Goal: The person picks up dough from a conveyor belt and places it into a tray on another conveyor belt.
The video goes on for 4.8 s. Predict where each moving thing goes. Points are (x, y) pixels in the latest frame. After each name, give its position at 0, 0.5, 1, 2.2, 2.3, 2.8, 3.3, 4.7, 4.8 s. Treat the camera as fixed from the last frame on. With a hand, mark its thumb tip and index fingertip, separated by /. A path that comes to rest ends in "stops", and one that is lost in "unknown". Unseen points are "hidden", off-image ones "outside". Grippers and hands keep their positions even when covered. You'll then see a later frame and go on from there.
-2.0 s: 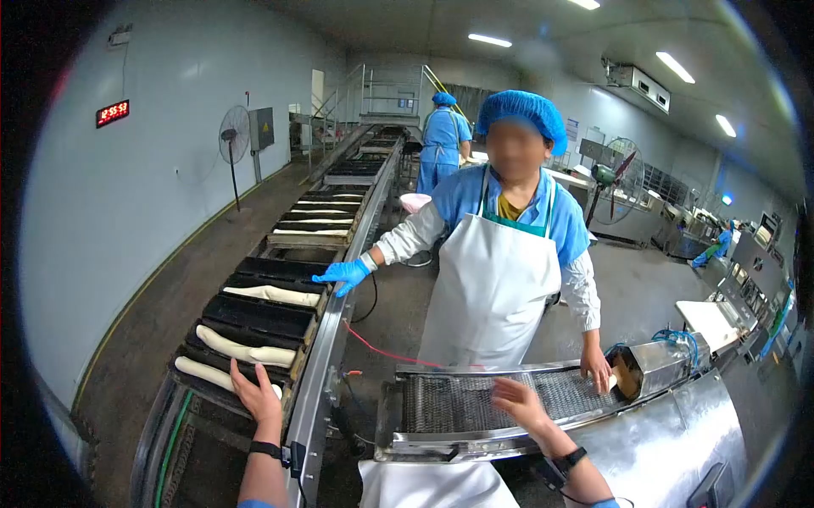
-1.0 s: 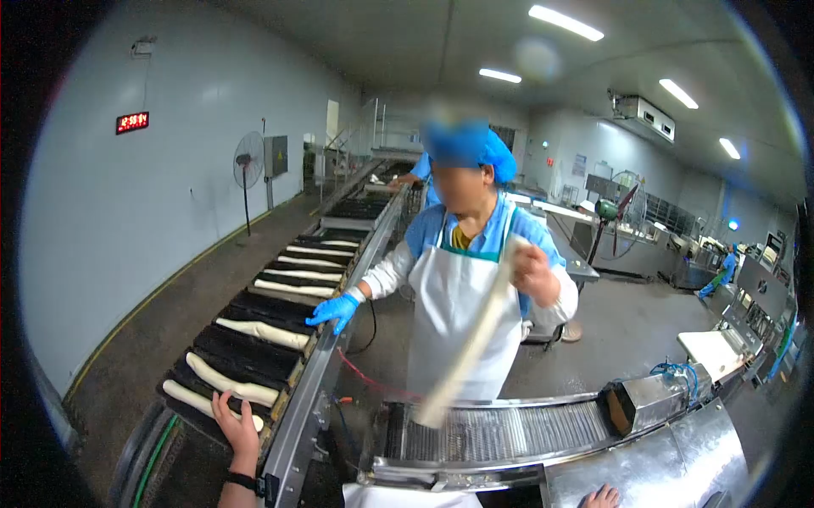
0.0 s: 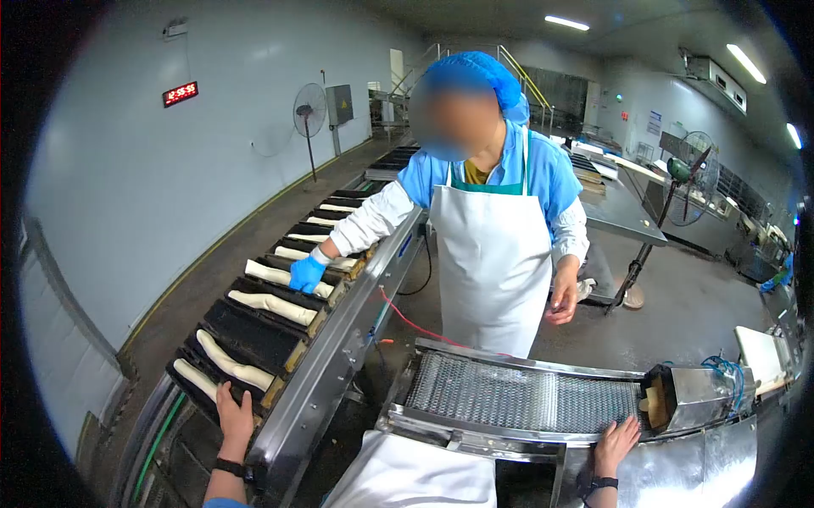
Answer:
long white dough log: (206, 384) (187, 415) (151, 435) (151, 435) (151, 435) hidden hidden hidden hidden
long white dough log: (232, 364) (232, 364) (176, 416) (163, 417) (163, 417) hidden hidden hidden hidden
long white dough log: (645, 405) (632, 401) (621, 413) (182, 394) (177, 382) (157, 351) hidden hidden hidden
long white dough log: hidden hidden hidden hidden hidden (613, 296) (613, 296) (562, 311) (558, 315)
black five-slot baking tray: hidden hidden hidden (382, 167) (382, 167) (382, 167) (382, 167) (348, 204) (345, 206)
left hand: (245, 395)/(226, 383) (205, 435)/(190, 418) (200, 410)/(182, 409) (193, 399)/(186, 407) (187, 395)/(185, 404) (316, 293)/(306, 276) (367, 281)/(366, 260) (357, 256)/(328, 253) (357, 257)/(325, 255)
right hand: (616, 426)/(634, 416) (628, 413)/(634, 393) (610, 420)/(616, 410) (490, 320)/(496, 299) (541, 343)/(553, 324) (600, 405)/(624, 397) (584, 377)/(614, 373) (541, 330)/(544, 319) (524, 335)/(525, 320)

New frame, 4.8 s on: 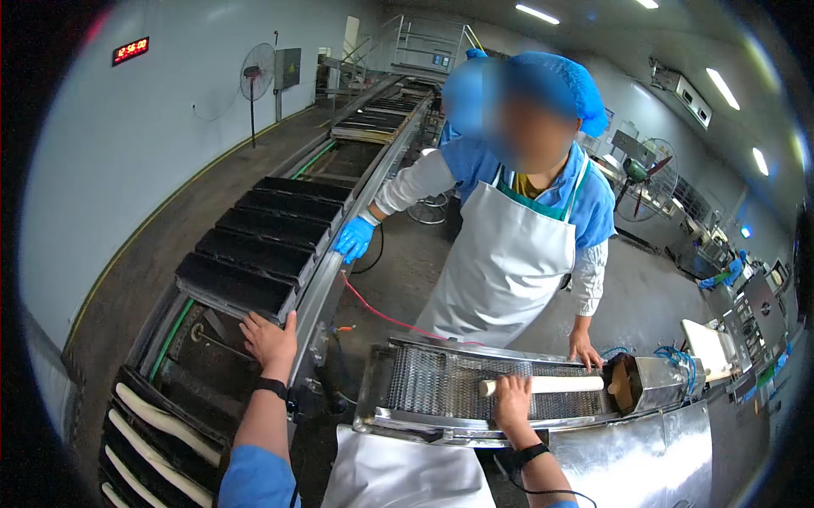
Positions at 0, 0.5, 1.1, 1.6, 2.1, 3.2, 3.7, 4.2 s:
long white dough log: (543, 385) (522, 390) (252, 283) (243, 306) stops
long white dough log: hidden hidden hidden hidden hidden (605, 388) (593, 393) (575, 361)
black five-slot baking tray: (267, 241) (250, 252) (251, 249) (270, 250) (287, 247) (296, 252) (278, 261) (267, 267)
left hand: (291, 317)/(248, 313) (286, 318)/(240, 323) (288, 318)/(241, 321) (293, 320)/(246, 323) (302, 319)/(252, 324) (312, 329)/(262, 332) (310, 326)/(259, 333) (307, 328)/(256, 335)
right hand: (500, 395)/(500, 378) (473, 395)/(486, 379) (383, 293)/(405, 244) (559, 426)/(580, 414) (583, 410)/(598, 405) (586, 397)/(598, 380) (583, 404)/(585, 396) (585, 337)/(584, 335)

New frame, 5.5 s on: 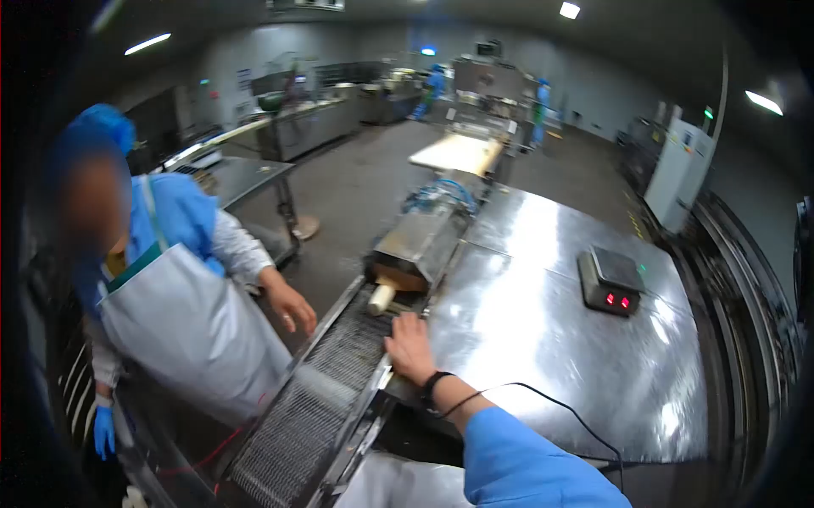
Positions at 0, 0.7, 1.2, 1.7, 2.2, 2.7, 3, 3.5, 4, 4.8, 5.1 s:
long white dough log: (382, 298) (369, 319) (361, 334) (341, 374) (340, 398) outside hidden hidden hidden hidden hidden

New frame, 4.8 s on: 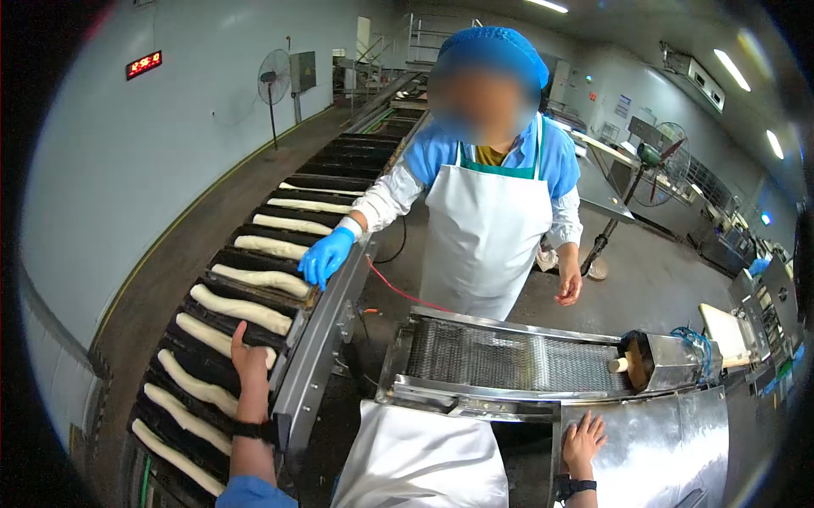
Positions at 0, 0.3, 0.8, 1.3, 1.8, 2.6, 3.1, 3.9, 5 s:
long white dough log: (224, 343) (214, 363) (198, 384) (198, 384) (198, 384) hidden hidden hidden hidden
long white dough log: (618, 364) (618, 364) (618, 364) (618, 364) (582, 344) (602, 450) (639, 464) (614, 438) (255, 278)
black five-slot baking tray: (346, 161) (346, 161) (346, 161) (346, 161) (346, 161) (346, 161) (274, 243) (255, 252) (240, 254)
left hand: (261, 349)/(245, 322) (268, 380)/(251, 348) (333, 347)/(333, 329) (345, 346)/(337, 329) (350, 345)/(342, 330) (330, 342)/(326, 328) (280, 337)/(245, 313) (273, 346)/(236, 321) (283, 337)/(239, 338)

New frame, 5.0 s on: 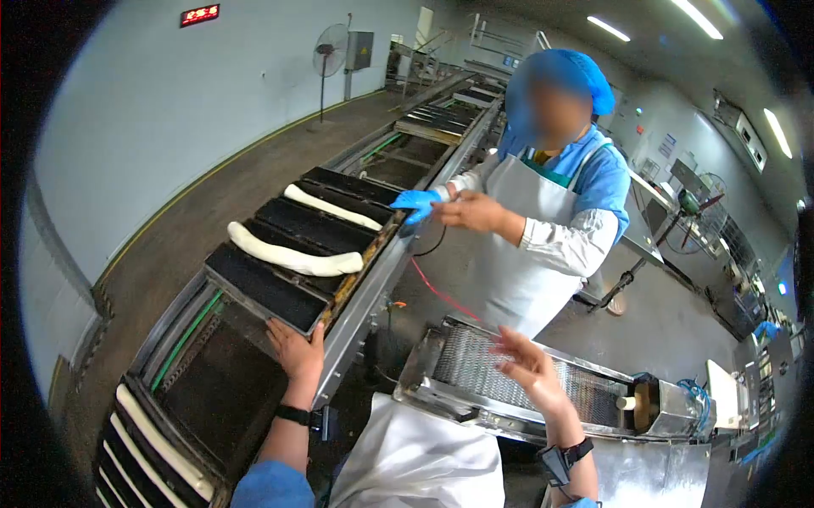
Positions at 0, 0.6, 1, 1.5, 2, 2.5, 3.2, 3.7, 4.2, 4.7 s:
long white dough log: (626, 403) (626, 403) (611, 394) (601, 397) (472, 271) (262, 292) stops
black five-slot baking tray: (309, 244) (360, 227) (343, 229) (334, 225) (310, 229) (328, 223) (355, 234) (377, 244) (354, 235) (349, 236)
left hand: (320, 327)/(270, 320) (333, 327)/(278, 319) (337, 329)/(278, 318) (331, 324)/(274, 312) (329, 322)/(272, 312) (327, 324)/(273, 311) (323, 320)/(278, 308) (339, 321)/(318, 316) (329, 327)/(287, 316) (337, 331)/(282, 319)
right hand: (504, 371)/(507, 332) (597, 427)/(613, 417) (587, 401)/(591, 389) (567, 407)/(575, 398) (573, 240)/(539, 220) (552, 388)/(567, 368) (604, 437)/(621, 438) (609, 418)/(626, 417) (629, 417)/(631, 414) (624, 413)/(633, 398)

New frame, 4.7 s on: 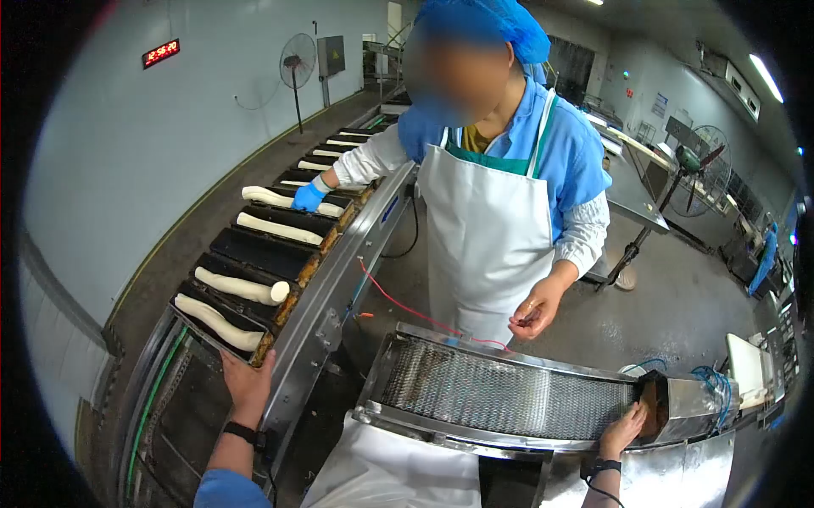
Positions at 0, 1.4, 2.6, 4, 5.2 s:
long white dough log: hidden (490, 424) (158, 354) stops
black five-slot baking tray: (261, 258) (200, 279) (169, 350) stops
left hand: (271, 355)/(220, 347) (245, 359)/(206, 351) (294, 348)/(292, 322) (315, 352)/(316, 331) (293, 356)/(295, 332)
right hand: (626, 421)/(638, 403) (520, 384)/(527, 363) (549, 485)/(586, 472) unknown

